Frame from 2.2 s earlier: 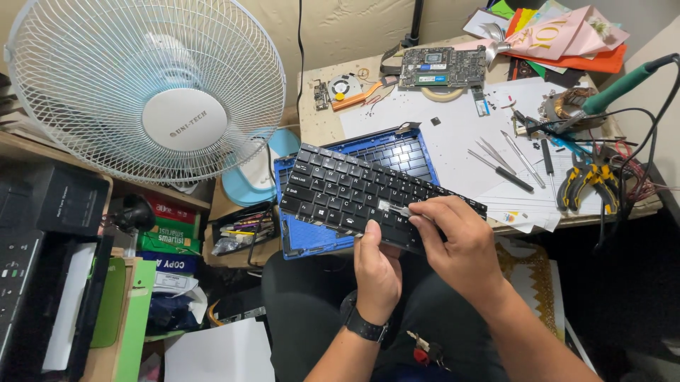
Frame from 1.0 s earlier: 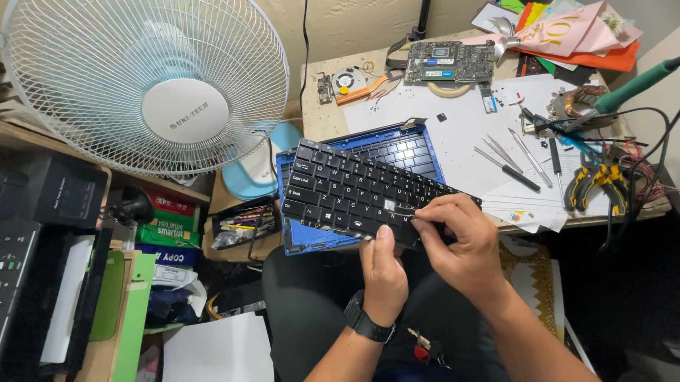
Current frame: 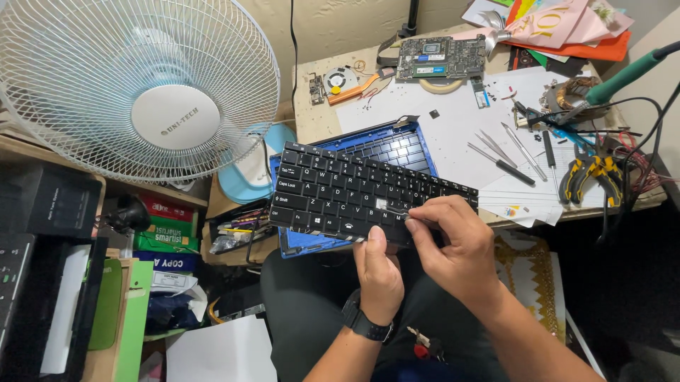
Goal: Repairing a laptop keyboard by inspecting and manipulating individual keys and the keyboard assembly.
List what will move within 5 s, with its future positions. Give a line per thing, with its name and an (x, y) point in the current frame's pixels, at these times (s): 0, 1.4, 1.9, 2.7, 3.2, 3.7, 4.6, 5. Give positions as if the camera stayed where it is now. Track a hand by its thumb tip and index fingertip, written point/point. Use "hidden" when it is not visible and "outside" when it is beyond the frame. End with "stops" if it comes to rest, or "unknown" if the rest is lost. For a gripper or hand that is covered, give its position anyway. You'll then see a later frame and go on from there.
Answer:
black laptop keyboard: (372, 197) (375, 199) (374, 198) (367, 196) (353, 212) (358, 218) (368, 220) (366, 222)
metal tweezers: (404, 212) (406, 216) (407, 213) (421, 208) (461, 152) (446, 155) (453, 164) (453, 164)
left hand: (375, 230)/(389, 218) (375, 233)/(390, 222) (375, 233)/(388, 223) (365, 226)/(379, 216) (335, 222)/(344, 205) (357, 227)/(353, 207) (362, 223)/(362, 205) (360, 222)/(358, 206)
right hand: (412, 220)/(415, 212) (417, 223)/(420, 214) (414, 220)/(420, 210) (431, 218)/(436, 211) (467, 158)/(469, 152) (449, 164)/(452, 158) (403, 221)/(394, 205) (399, 223)/(390, 208)

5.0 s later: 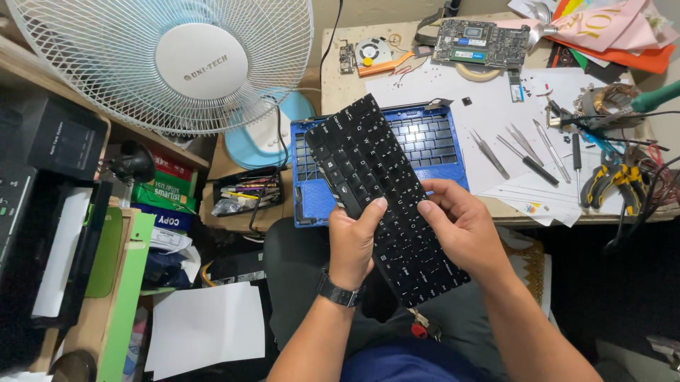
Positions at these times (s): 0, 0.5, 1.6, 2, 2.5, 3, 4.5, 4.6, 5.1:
black laptop keyboard: (388, 201) (388, 201) (398, 211) (396, 209) (393, 207) (394, 207) (390, 212) (391, 209) (391, 205)
small black keycap: (466, 101) (466, 101) (466, 101) (466, 101) (466, 101) (466, 101) (466, 101) (467, 104) (446, 141)
left hand: (382, 200)/(382, 184) (384, 201)/(383, 183) (381, 199)/(390, 188) (383, 199)/(388, 188) (370, 198)/(376, 180) (383, 200)/(383, 185) (349, 211)/(369, 204) (353, 211)/(373, 205) (359, 210)/(374, 201)
right hand: (421, 206)/(414, 189) (422, 206)/(414, 189) (426, 208)/(417, 193) (423, 208)/(415, 192) (422, 205)/(414, 190) (423, 207)/(415, 190) (469, 105)/(467, 103) (464, 106)/(464, 104) (468, 100)/(468, 102)

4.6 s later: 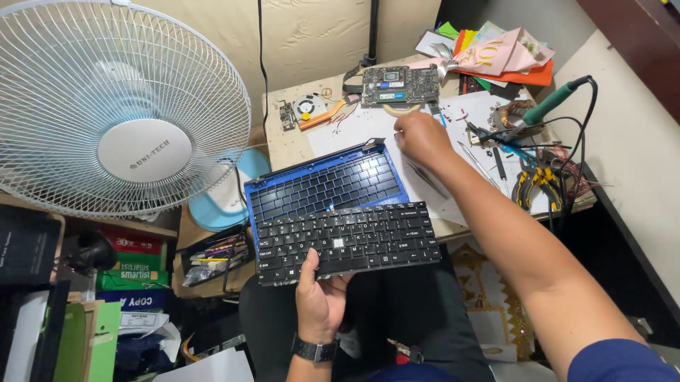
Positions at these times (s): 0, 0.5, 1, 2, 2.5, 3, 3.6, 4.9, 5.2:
black laptop keyboard: (347, 242) (347, 238) (341, 233) (266, 296) (263, 285) (289, 270) (327, 234) (309, 226) (296, 230)
small black keycap: (399, 132) (384, 169) (363, 218) (283, 302) (283, 284) hidden hidden hidden hidden
left hand: (310, 252)/(330, 241) (317, 249)/(331, 237) (322, 246)/(333, 234) (265, 325)/(273, 296) (267, 316)/(274, 287) (295, 298)/(285, 278) (284, 267)/(260, 241) (316, 246)/(284, 210) (305, 253)/(269, 215)
right hand: (398, 133)/(398, 131) (402, 127)/(402, 129) (379, 214)/(368, 208) (311, 286)/(299, 271) (309, 274)/(298, 259) (336, 242)/(326, 245) (346, 225)/(332, 224) (356, 245)/(351, 241) (346, 250)/(344, 245)

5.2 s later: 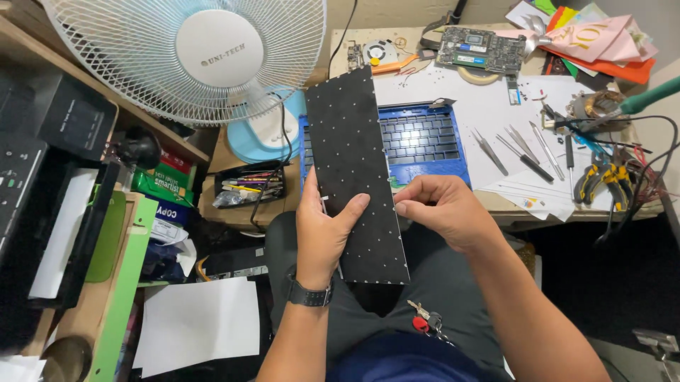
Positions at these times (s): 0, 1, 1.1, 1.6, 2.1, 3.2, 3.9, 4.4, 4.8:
black laptop keyboard: (357, 175) (364, 168) (366, 168) (368, 171) (382, 170) (394, 178) (398, 187) stops
left hand: (368, 197)/(337, 153) (374, 206)/(325, 150) (375, 208)/(327, 151) (376, 207)/(331, 147) (385, 206)/(343, 144) (391, 201)/(368, 162) (405, 218)/(391, 207) (400, 214)/(395, 213) (399, 211)/(395, 213)

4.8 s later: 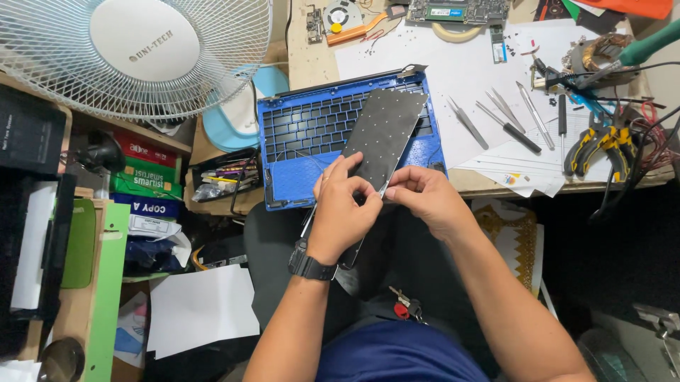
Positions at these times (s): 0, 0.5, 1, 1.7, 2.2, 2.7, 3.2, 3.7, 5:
black laptop keyboard: (372, 170) (373, 170) (374, 171) (374, 171) (375, 171) (376, 169) (373, 166) (360, 161) (376, 158)
left hand: (374, 198)/(371, 200) (374, 198)/(371, 200) (378, 201)/(374, 202) (379, 199)/(375, 200) (380, 199)/(369, 193) (376, 196)/(368, 199) (368, 187)/(362, 192) (355, 174)/(352, 179) (379, 179)/(377, 180)
right hand: (390, 192)/(390, 186) (390, 193)/(392, 188) (391, 192)/(391, 180) (390, 189)/(393, 183) (388, 189)/(390, 181) (387, 189)/(391, 181) (382, 184)/(387, 175) (363, 174)/(368, 170) (388, 134)/(389, 115)

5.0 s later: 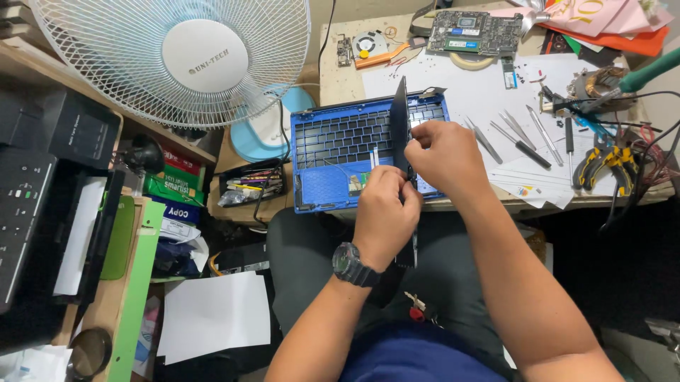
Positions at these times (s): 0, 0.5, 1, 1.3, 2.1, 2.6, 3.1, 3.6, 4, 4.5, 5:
black laptop keyboard: (404, 164) (399, 156) (380, 166) (380, 165) (376, 160) (371, 163) (372, 159) (380, 155) (380, 160) (382, 163) (378, 165)
left hand: (408, 183)/(406, 184) (427, 192)/(398, 153) (409, 182)/(352, 123) (402, 176)/(357, 125) (405, 179)/(359, 126) (380, 169)/(360, 152) (371, 161)/(362, 146) (379, 142)/(369, 132) (376, 150)/(371, 125) (385, 155)/(371, 150) (369, 155)/(373, 136)
right hand: (416, 144)/(416, 128) (414, 144)/(416, 132) (393, 165)/(390, 149) (393, 161)/(383, 136) (385, 144)/(384, 130) (376, 151)/(373, 136) (377, 130)/(382, 130) (386, 125)/(391, 128) (393, 128)/(393, 128) (384, 122)/(388, 124) (385, 120)/(386, 128)

